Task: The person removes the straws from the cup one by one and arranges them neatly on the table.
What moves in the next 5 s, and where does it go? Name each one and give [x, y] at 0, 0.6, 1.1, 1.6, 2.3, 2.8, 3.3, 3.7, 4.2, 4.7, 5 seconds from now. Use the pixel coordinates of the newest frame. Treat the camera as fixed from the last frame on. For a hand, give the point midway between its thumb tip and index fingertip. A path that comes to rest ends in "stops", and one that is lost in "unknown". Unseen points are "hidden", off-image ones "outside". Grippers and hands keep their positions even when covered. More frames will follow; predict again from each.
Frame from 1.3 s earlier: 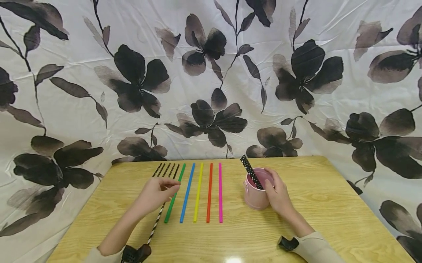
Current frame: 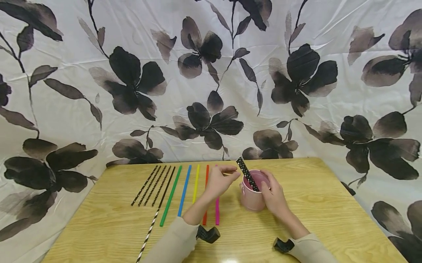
black straw with white patches: hidden [246, 176] [246, 175] [236, 169] [202, 152] [162, 174] [133, 203] [122, 227] [128, 235] [135, 238] [137, 237]
left hand: [232, 170] [237, 168] [235, 166] [220, 155] [188, 141] [158, 154] [138, 176] [131, 197] [136, 212] [141, 219] [143, 218]

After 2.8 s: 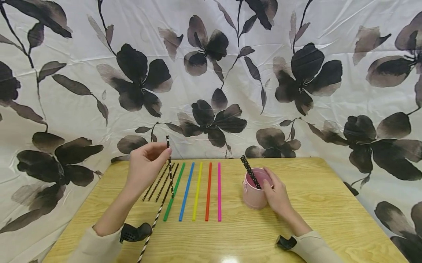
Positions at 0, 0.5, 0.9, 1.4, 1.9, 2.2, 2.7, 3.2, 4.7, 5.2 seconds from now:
black straw with white patches: [170, 167] [141, 195] [129, 220] [134, 228] [140, 231] [143, 230] [145, 228] stops
left hand: [165, 149] [145, 171] [137, 191] [141, 207] [145, 213] [147, 213] [149, 212] [149, 211] [170, 183] [205, 171]

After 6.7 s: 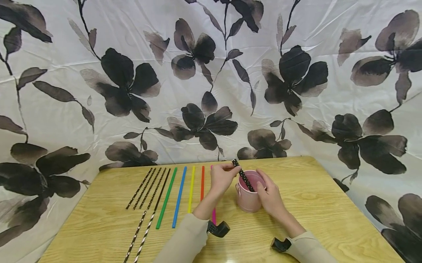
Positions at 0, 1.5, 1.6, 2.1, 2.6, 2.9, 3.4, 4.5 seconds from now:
black straw with white dots: [242, 175] [180, 161] [171, 166] [139, 196] [123, 219] [121, 229] [120, 236] [122, 238]
left hand: [232, 166] [168, 138] [162, 141] [138, 164] [129, 187] [128, 196] [129, 205] [133, 214]

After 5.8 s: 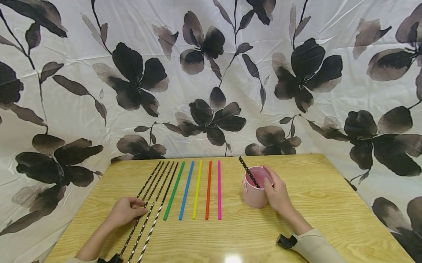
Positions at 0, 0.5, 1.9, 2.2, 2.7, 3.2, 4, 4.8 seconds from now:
black straw with small white marks: hidden hidden [248, 172] [248, 172] [249, 172] [247, 170] [214, 157] [151, 187]
left hand: [142, 206] [144, 193] [226, 164] [234, 163] [239, 163] [237, 160] [200, 137] [152, 165]

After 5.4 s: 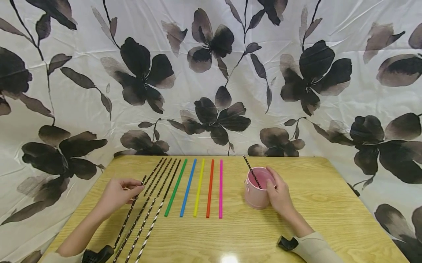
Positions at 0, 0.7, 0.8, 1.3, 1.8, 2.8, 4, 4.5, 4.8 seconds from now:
black straw with small white marks: [130, 212] [125, 224] stops
left hand: [140, 184] [135, 199] [135, 199] [136, 202] [136, 203] [137, 202] [140, 192] [178, 171] [205, 165]

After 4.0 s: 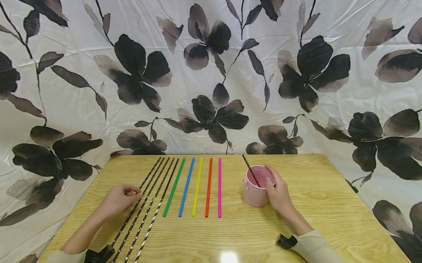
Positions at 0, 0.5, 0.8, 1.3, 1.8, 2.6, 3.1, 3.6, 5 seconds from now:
black straw with fine white pattern: [251, 171] [251, 171] [251, 171] [251, 171] [252, 171] [250, 169] [242, 161] [230, 149] [161, 160]
left hand: [138, 193] [176, 170] [203, 164] [228, 162] [241, 164] [240, 161] [232, 151] [218, 138] [158, 140]

